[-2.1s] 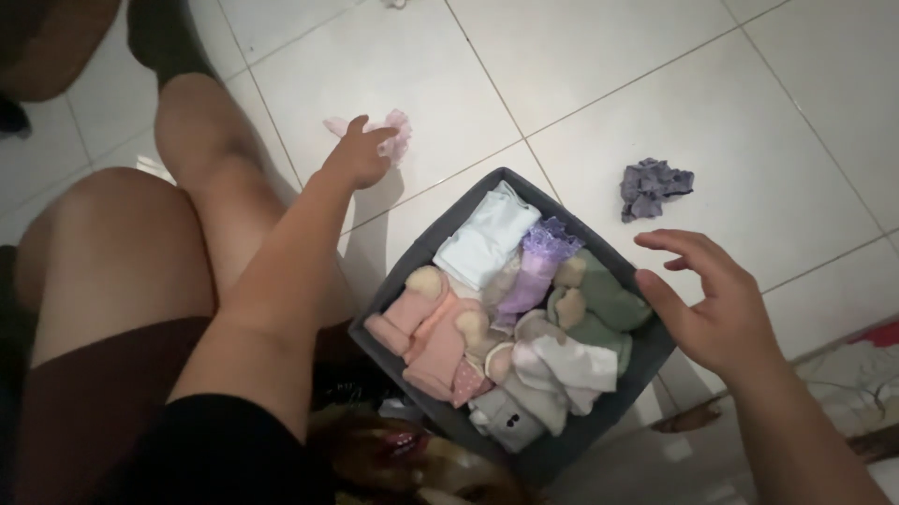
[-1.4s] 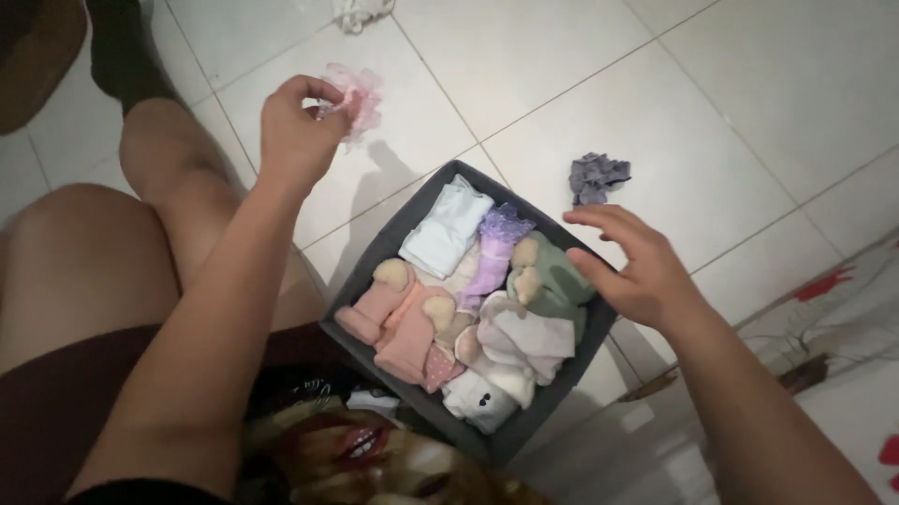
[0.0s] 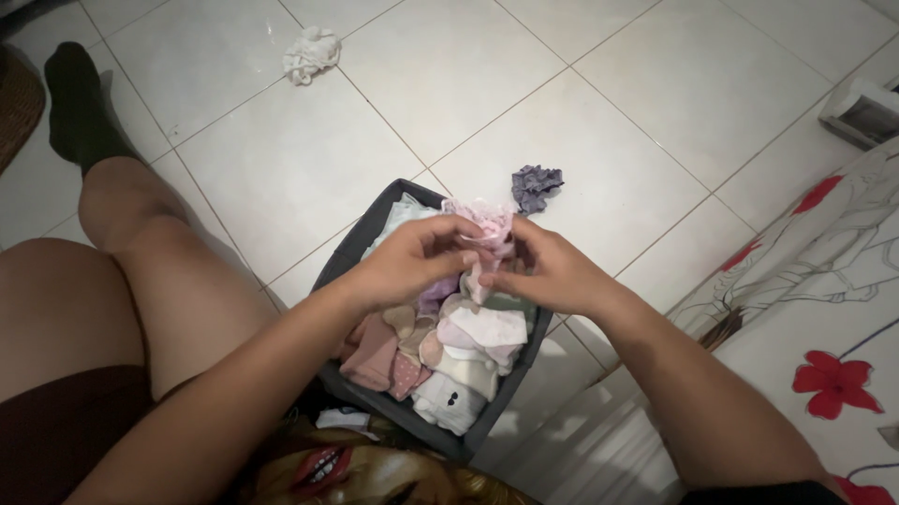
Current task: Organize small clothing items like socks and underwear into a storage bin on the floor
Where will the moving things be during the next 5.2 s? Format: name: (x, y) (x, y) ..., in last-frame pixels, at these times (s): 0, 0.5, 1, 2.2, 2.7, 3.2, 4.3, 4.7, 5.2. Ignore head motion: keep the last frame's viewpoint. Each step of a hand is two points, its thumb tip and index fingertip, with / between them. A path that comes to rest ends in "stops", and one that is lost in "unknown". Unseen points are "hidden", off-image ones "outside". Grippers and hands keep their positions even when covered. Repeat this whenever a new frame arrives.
pink lace-frilled socks: (485, 238) (494, 218) (493, 201) (414, 241) (415, 240) (403, 259) stops
white frilly socks: (312, 55) (312, 55) (312, 55) (312, 55) (312, 55) (312, 55) (291, 26) (327, 57) (383, 228)
left hand: (470, 262)/(483, 237) (486, 274)/(471, 203) (487, 256)/(497, 240) (408, 284)/(419, 251) (412, 286)/(425, 252) (378, 203)/(383, 194) (288, 73)/(290, 59) (309, 74)/(297, 56) (362, 234)/(368, 190)
right hand: (484, 284)/(489, 248) (504, 232)/(512, 202) (515, 224)/(517, 202) (501, 244)/(498, 232) (498, 256)/(493, 244) (504, 248)/(498, 222) (532, 218)/(530, 197) (535, 208)/(530, 189) (484, 277)/(479, 210)

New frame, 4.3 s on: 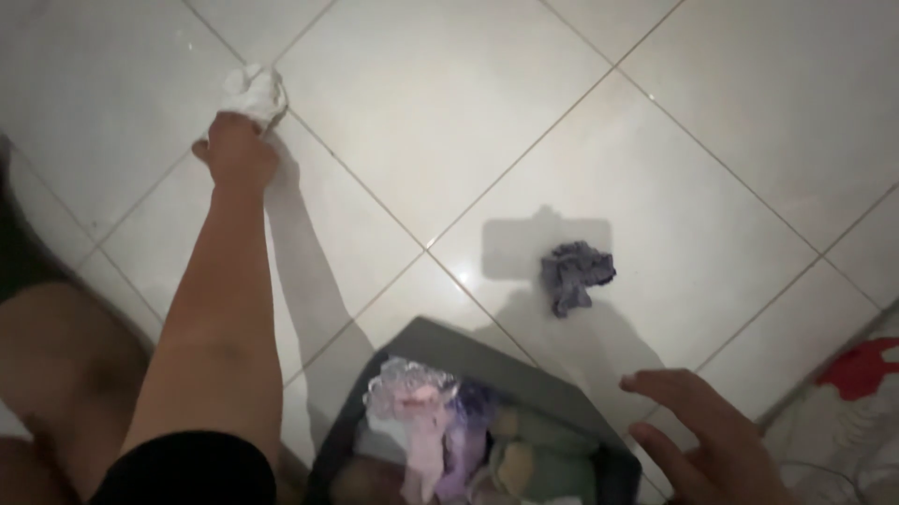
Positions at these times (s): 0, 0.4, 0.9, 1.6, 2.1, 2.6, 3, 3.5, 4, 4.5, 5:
white frilly socks: (254, 95) (307, 216) outside outside outside outside outside outside (397, 503) outside outside
left hand: (259, 156)/(259, 134) (282, 235)/(259, 214) outside outside outside outside outside outside (391, 495)/(375, 466) outside/(386, 471) outside/(383, 474)
right hand: (639, 432)/(627, 385) (669, 482)/(653, 436) outside outside outside outside outside/(679, 491) outside outside outside outside

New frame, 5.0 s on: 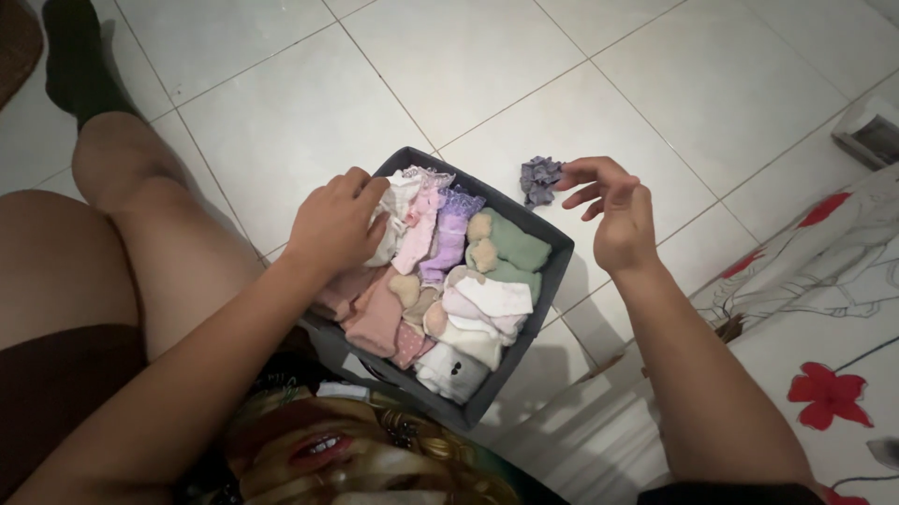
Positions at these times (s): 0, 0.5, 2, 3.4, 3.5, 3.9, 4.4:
gray-purple ruffled socks with navy flower: (541, 181) (541, 181) (562, 160) (462, 245) (467, 247) (484, 235) (481, 213)
left hand: (384, 221)/(384, 185) (399, 225)/(406, 197) (564, 200)/(552, 199) (452, 254)/(445, 231) (453, 253)/(461, 225) (459, 244)/(476, 209) (479, 232)/(473, 204)
right hand: (637, 171)/(561, 173) (601, 168)/(557, 182) (611, 159)/(610, 150) (495, 270)/(492, 185) (494, 273)/(491, 197) (507, 251)/(512, 194) (505, 243)/(517, 174)

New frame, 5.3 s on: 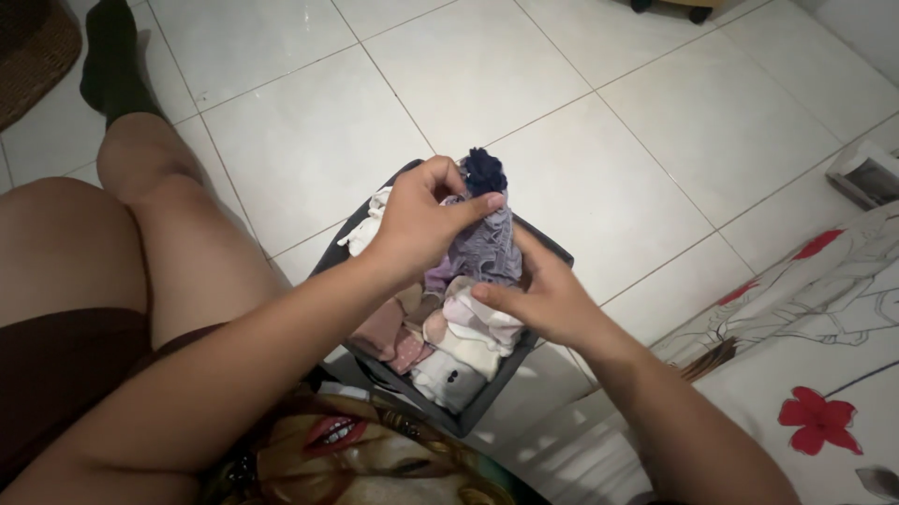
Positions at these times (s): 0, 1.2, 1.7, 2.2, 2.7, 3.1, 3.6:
gray-purple ruffled socks with navy flower: (485, 224) (477, 246) (485, 232) (366, 255) (363, 289) (366, 291) (322, 345)
left hand: (499, 204)/(462, 201) (466, 228)/(456, 198) (482, 261)/(481, 213) (353, 277)/(352, 260) (347, 316)/(348, 306) (346, 298)/(352, 290) (297, 337)/(323, 312)
right hand: (474, 298)/(480, 222) (484, 267)/(486, 244) (489, 269)/(485, 236) (482, 276)/(473, 252) (482, 289)/(470, 265) (487, 286)/(479, 260) (454, 361)/(432, 293)

